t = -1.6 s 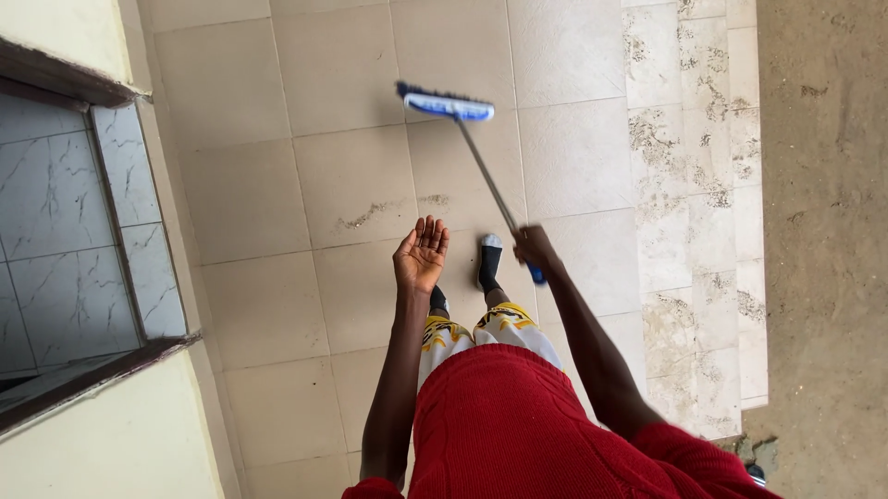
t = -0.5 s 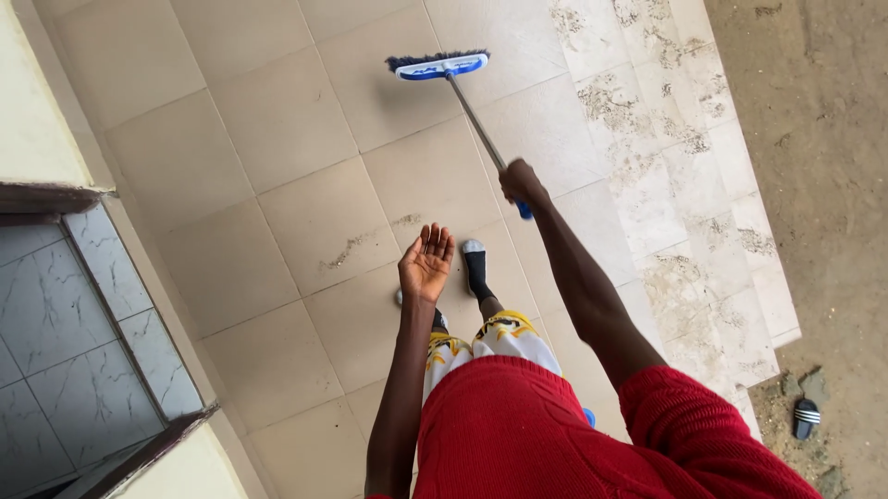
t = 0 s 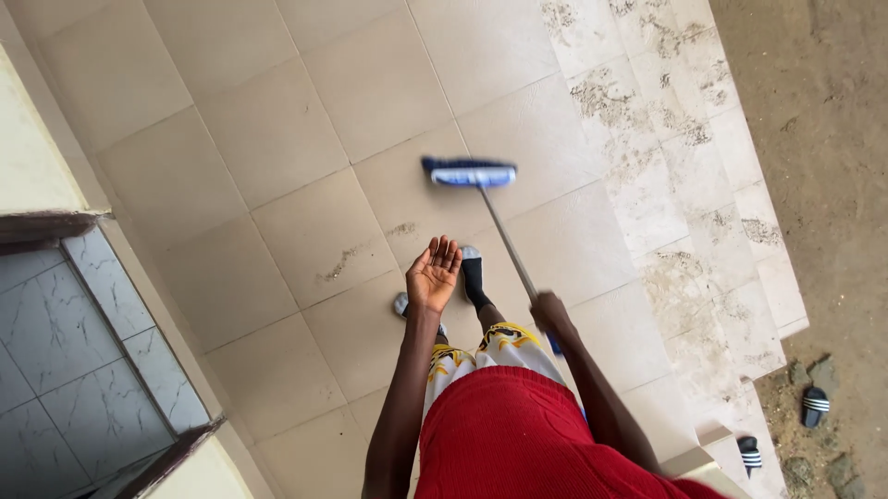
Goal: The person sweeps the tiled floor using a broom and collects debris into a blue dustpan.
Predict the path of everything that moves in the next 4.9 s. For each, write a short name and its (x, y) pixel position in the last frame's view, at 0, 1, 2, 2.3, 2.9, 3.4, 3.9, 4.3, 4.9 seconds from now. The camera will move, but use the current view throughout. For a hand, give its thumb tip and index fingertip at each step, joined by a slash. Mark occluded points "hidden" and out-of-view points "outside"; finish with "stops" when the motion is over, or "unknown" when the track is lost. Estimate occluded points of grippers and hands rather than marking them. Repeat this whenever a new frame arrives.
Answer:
blue and white broom with grey handle: (497, 222) (541, 185) (601, 260) (630, 249) (618, 299) (628, 236) (626, 328) (584, 252) (590, 321)
left hand: (426, 249)/(435, 239) (486, 186)/(497, 178) (551, 260)/(563, 252) (579, 280)/(593, 273) (557, 306)/(568, 297) (556, 333)/(565, 322) (554, 348)/(563, 338) (551, 382)/(558, 369) (536, 389)/(541, 376)
right hand: (530, 301)/(534, 312) (563, 264)/(567, 268) (620, 334)/(619, 344) (652, 328)/(649, 340) (651, 370)/(658, 375) (645, 300)/(647, 309) (684, 388)/(689, 406) (610, 301)/(613, 307) (658, 368)/(660, 380)

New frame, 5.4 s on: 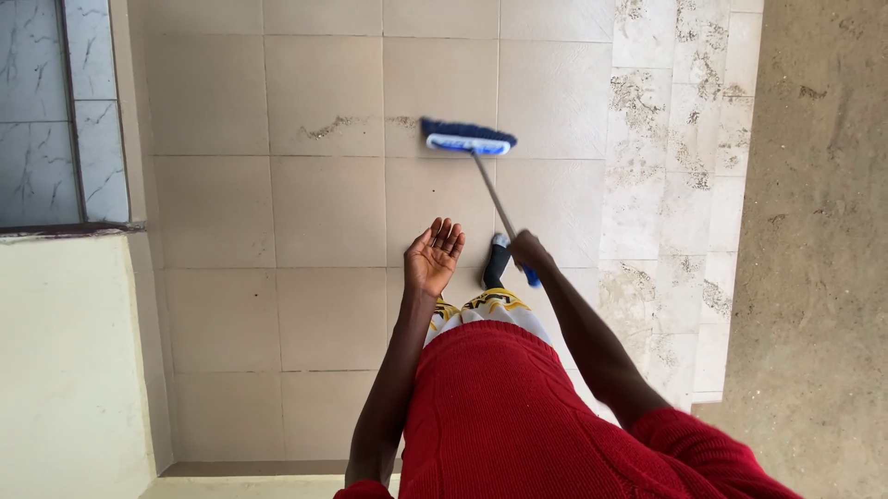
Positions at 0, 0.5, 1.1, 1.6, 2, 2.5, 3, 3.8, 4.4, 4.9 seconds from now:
blue and white broom with grey handle: (488, 184) (478, 168) (433, 232) (408, 150) (402, 224) (367, 137) (355, 219) (288, 261) (209, 216) (261, 297)
left hand: (432, 229)/(442, 220) (390, 225)/(400, 215) (345, 239)/(354, 228) (320, 268)/(326, 255) (311, 261)/(316, 248) (322, 274)/(324, 260) (311, 281)/(316, 268) (210, 331)/(214, 317) (182, 358)/(181, 346) (166, 370)/(163, 357)
right hand: (514, 258)/(519, 256) (494, 228)/(494, 244) (482, 291)/(481, 301) (426, 194)/(430, 205) (464, 257)/(464, 268) (380, 188)/(388, 193) (413, 254)/(414, 262) (330, 306)/(337, 314) (254, 255)/(255, 261) (324, 322)/(332, 329)

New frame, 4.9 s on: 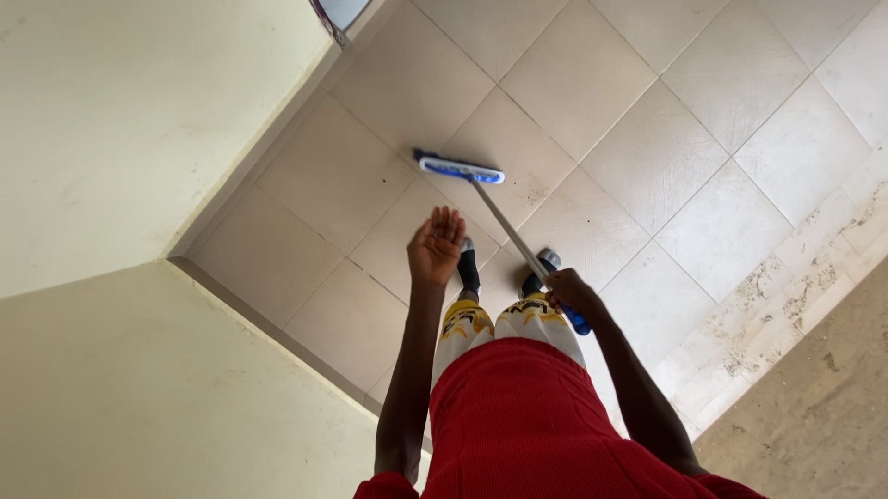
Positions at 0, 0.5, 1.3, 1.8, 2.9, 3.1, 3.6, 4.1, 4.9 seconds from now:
blue and white broom with grey handle: (497, 213) (465, 166) (465, 226) (463, 293) (413, 344) (403, 357) (323, 327) (315, 363) (190, 342)
left hand: (429, 223)/(438, 211) (382, 255)/(386, 244) (417, 329)/(418, 318) (413, 363)/(412, 354) (329, 444)/(326, 437) (315, 449)/(311, 441) (296, 477)/(290, 469) (272, 485)/(264, 480) outside
right hand: (542, 279)/(543, 289) (492, 231)/(498, 239) (514, 278)/(523, 288) (526, 330)/(533, 326) (486, 384)/(495, 383) (479, 383)/(485, 393) (381, 358)/(389, 357) (381, 374)/(388, 387) (232, 368)/(240, 369)

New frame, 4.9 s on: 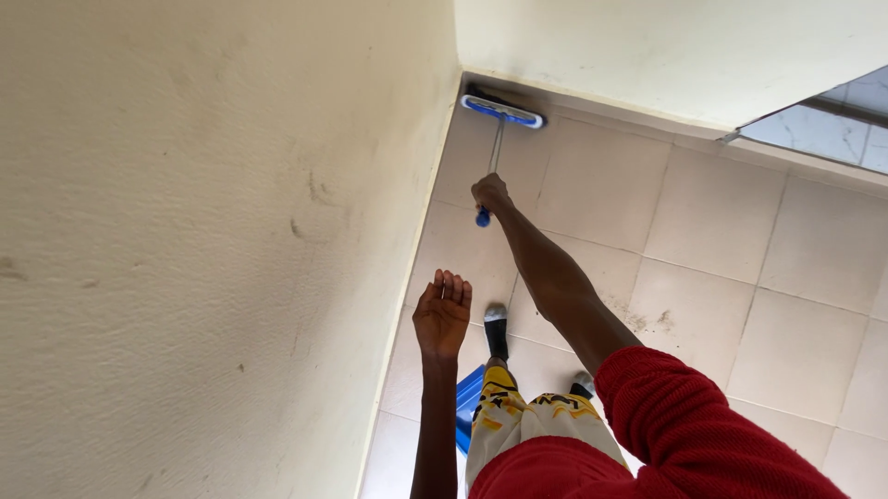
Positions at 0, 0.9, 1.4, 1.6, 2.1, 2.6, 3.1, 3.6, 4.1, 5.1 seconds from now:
blue and white broom with grey handle: (497, 144) (503, 269) (500, 337) (520, 368) (555, 348) (590, 407) (578, 353) (570, 440) (505, 371) (478, 431)
left hand: (431, 284)/(439, 275) (411, 326)/(417, 316) (424, 375)/(431, 365) (437, 393)/(445, 384) (501, 455)/(510, 445) (523, 471)/(533, 462) (529, 484)/(538, 474) (522, 477)/(532, 471) (468, 493)/(477, 485) outside
right hand: (478, 191)/(480, 199) (539, 343)/(544, 354) (543, 406)/(556, 398) (582, 423)/(591, 436) (593, 398)/(599, 403) (646, 460)/(659, 474) (610, 403)/(614, 411) (617, 486)/(627, 492) (541, 427)/(547, 429) (520, 496)/outside

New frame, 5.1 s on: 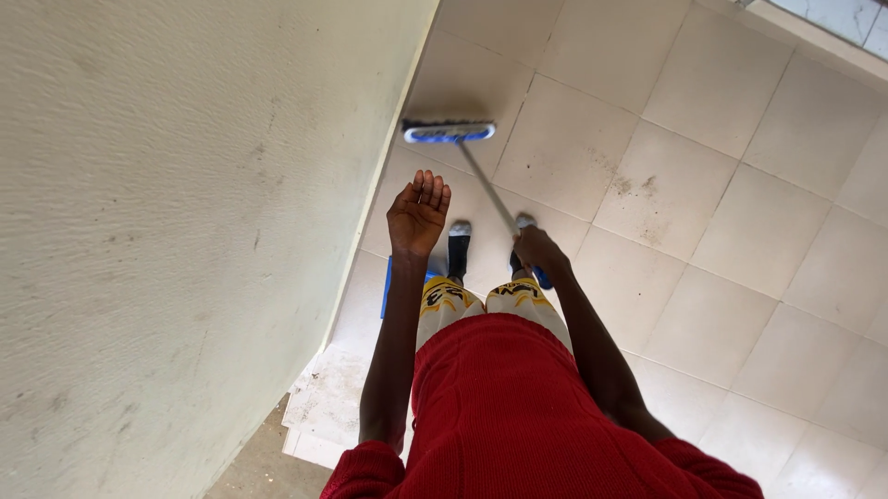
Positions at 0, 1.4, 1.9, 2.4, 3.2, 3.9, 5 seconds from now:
blue and white broom with grey handle: (480, 176) (507, 216) (561, 164) (572, 223) (665, 166) (707, 201) (756, 203)
left hand: (410, 185)/(420, 174) (438, 173)/(449, 165) (477, 168)/(489, 162) (531, 165)/(545, 159) (634, 173)/(647, 168) (679, 176)/(691, 172) (725, 184)/(739, 185)
right hand: (515, 238)/(522, 247) (530, 296)/(538, 299) (574, 255)/(575, 257) (577, 304)/(577, 313) (645, 232)/(643, 241) (686, 277)/(678, 287) (718, 258)/(713, 268)

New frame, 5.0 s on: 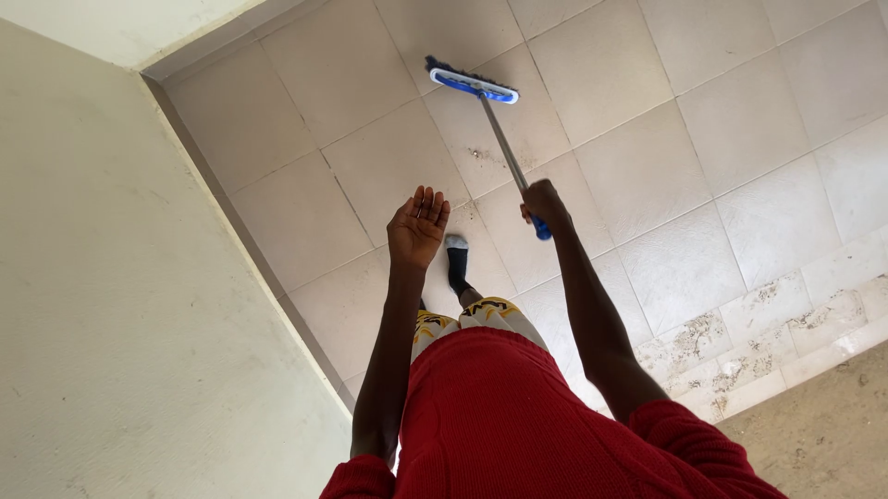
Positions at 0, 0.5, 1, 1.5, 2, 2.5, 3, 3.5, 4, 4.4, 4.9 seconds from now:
blue and white broom with grey handle: (498, 134) (496, 228) (511, 177) (506, 241) (521, 215) (530, 254) (586, 255) (565, 300) (647, 289) (602, 327) (610, 328)
left hand: (411, 200)/(421, 190) (418, 207)/(429, 197) (411, 214)/(423, 205) (406, 231)/(418, 223) (409, 240)/(422, 234) (457, 220)/(471, 215) (511, 223)/(525, 220) (565, 244)/(580, 245) (612, 269)/(628, 273) (607, 282)/(622, 285) (624, 292)/(639, 297)
right hand: (519, 196)/(523, 207) (520, 298)/(526, 304) (537, 256)/(536, 264) (511, 315)/(512, 325) (526, 287)/(521, 299) (516, 328)/(516, 339) (573, 325)/(566, 332) (539, 371)/(535, 377) (607, 347)/(597, 353) (565, 383)/(558, 391) (570, 380)/(565, 388)

